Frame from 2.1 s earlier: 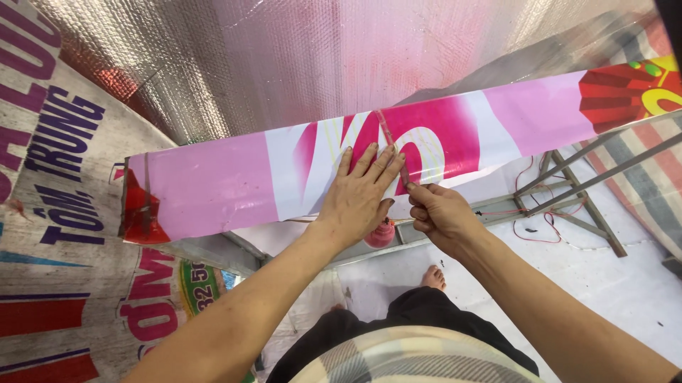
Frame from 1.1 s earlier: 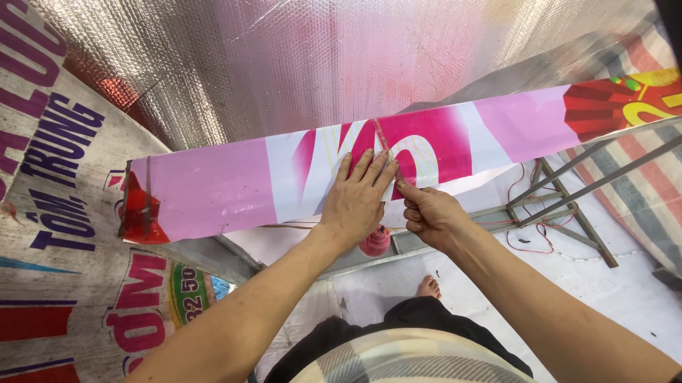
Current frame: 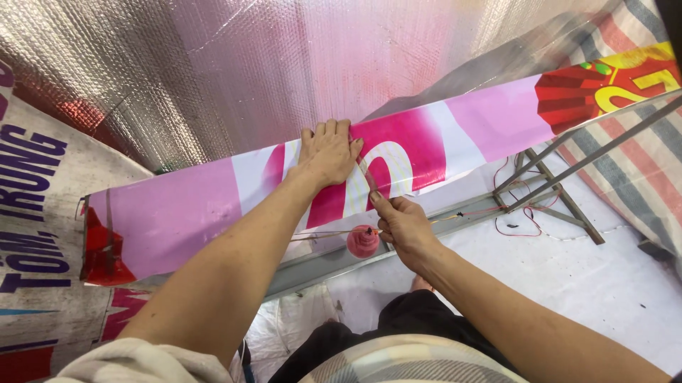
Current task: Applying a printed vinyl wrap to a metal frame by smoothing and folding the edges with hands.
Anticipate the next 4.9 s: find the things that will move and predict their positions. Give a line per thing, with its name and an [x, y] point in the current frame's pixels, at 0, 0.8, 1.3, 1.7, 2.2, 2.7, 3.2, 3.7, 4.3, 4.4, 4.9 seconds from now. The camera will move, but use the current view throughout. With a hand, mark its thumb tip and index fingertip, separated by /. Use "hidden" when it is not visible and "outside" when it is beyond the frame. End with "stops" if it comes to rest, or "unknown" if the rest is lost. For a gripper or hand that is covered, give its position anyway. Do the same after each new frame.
left hand: [360, 141]/[347, 123] [354, 134]/[349, 126] [347, 124]/[349, 126] [349, 127]/[346, 120] [348, 143]/[347, 133] [356, 159]/[344, 125] [382, 180]/[345, 124] [375, 185]/[374, 154] [357, 219]/[369, 188] [357, 213]/[369, 186] [367, 195]/[368, 191]

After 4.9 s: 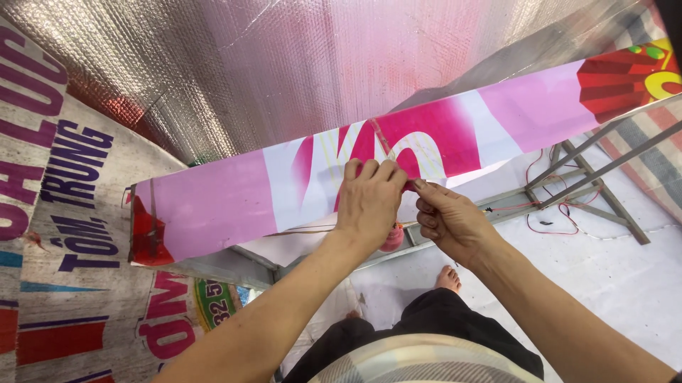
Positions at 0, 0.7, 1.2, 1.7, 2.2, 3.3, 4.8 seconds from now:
left hand: [398, 185]/[399, 182] [395, 164]/[399, 164] [397, 190]/[401, 175] [395, 200]/[399, 181] [394, 198]/[401, 180] [392, 199]/[399, 180] [403, 167]/[402, 162]
right hand: [415, 178]/[417, 189] [426, 205]/[416, 205] [477, 184]/[469, 176] [435, 163]/[414, 154] [425, 145]/[420, 148] [406, 177]/[405, 173] [405, 145]/[408, 148]

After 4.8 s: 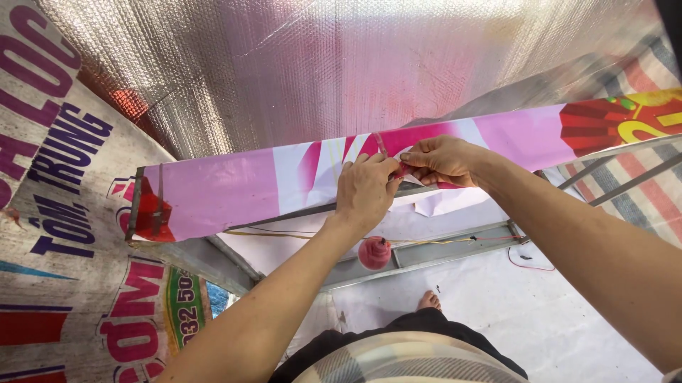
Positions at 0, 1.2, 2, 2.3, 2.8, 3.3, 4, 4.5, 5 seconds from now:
left hand: [398, 179]/[397, 174] [400, 214]/[401, 229] [406, 191]/[404, 203] [409, 187]/[410, 199] [409, 179]/[405, 197] [408, 189]/[409, 201] [410, 190]/[420, 202] [409, 183]/[418, 196] [407, 181]/[406, 195]
right hand: [400, 160]/[403, 164] [400, 171]/[401, 175] [404, 174]/[406, 176] [408, 168]/[407, 174] [405, 172]/[405, 176] [401, 179]/[401, 178] [400, 181]/[401, 179] [404, 177]/[404, 178] [400, 175]/[400, 178]

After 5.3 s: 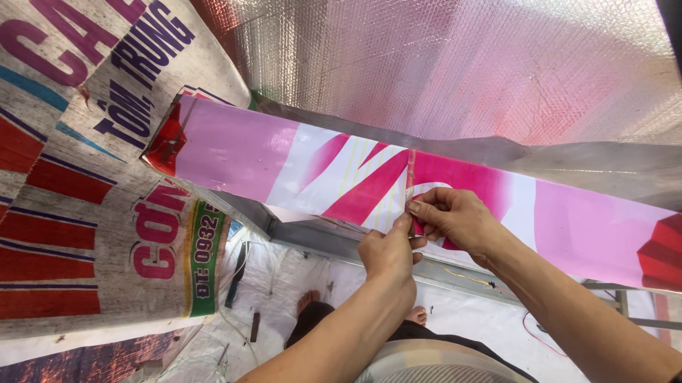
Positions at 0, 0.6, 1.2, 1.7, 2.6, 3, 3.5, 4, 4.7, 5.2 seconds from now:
left hand: [406, 213]/[402, 230] [415, 216]/[412, 234] [419, 221]/[419, 236] [416, 219]/[417, 237] [408, 221]/[414, 237] [409, 223]/[416, 240] [414, 226]/[421, 241] [411, 224]/[413, 237] [414, 224]/[422, 233] [410, 220]/[412, 230]

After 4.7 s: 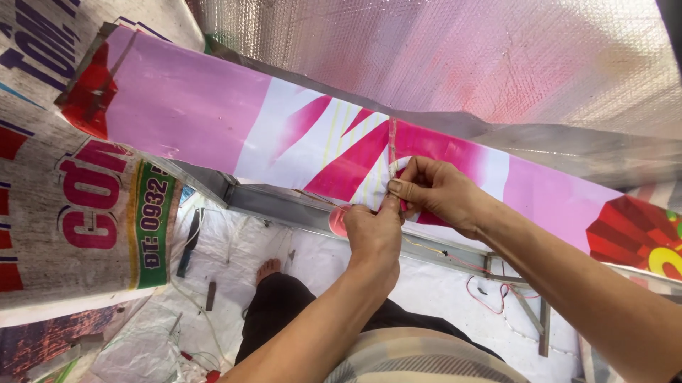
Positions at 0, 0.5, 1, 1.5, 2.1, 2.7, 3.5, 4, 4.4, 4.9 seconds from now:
left hand: [395, 196]/[403, 206] [392, 192]/[394, 202] [390, 186]/[392, 197] [371, 177]/[376, 191] [366, 157]/[374, 174] [387, 172]/[392, 178] [369, 182]/[379, 193] [382, 199]/[373, 195] [382, 191]/[379, 193] [378, 167]/[383, 183]
right hand: [389, 187]/[396, 187] [384, 183]/[392, 182] [384, 180]/[393, 176] [393, 190]/[392, 176] [387, 202]/[400, 172] [404, 187]/[399, 170] [395, 190]/[388, 180] [395, 193]/[387, 180] [399, 184]/[386, 179] [405, 181]/[389, 175]

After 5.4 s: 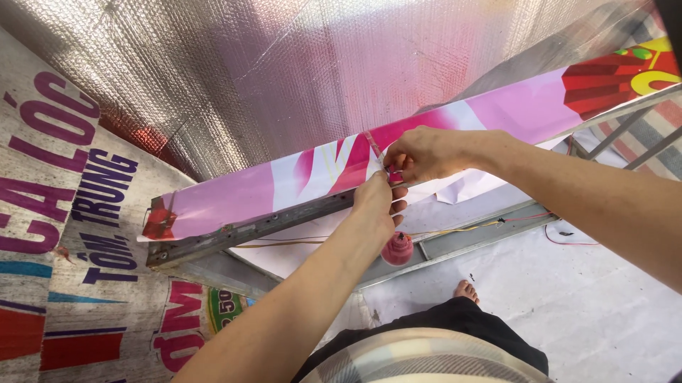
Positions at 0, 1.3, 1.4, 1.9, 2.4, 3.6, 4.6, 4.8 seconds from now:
left hand: [382, 176]/[400, 182] [384, 173]/[393, 182] [382, 177]/[391, 182] [381, 197]/[376, 182] [383, 182]/[379, 185] [392, 186]/[393, 184] [387, 195]/[389, 195] [385, 205]/[387, 196]
right hand: [404, 179]/[391, 175] [394, 170]/[385, 179] [394, 170]/[384, 178] [403, 167]/[394, 177] [397, 172]/[391, 170] [395, 168]/[391, 167] [391, 172]/[388, 169] [389, 174]/[387, 171]

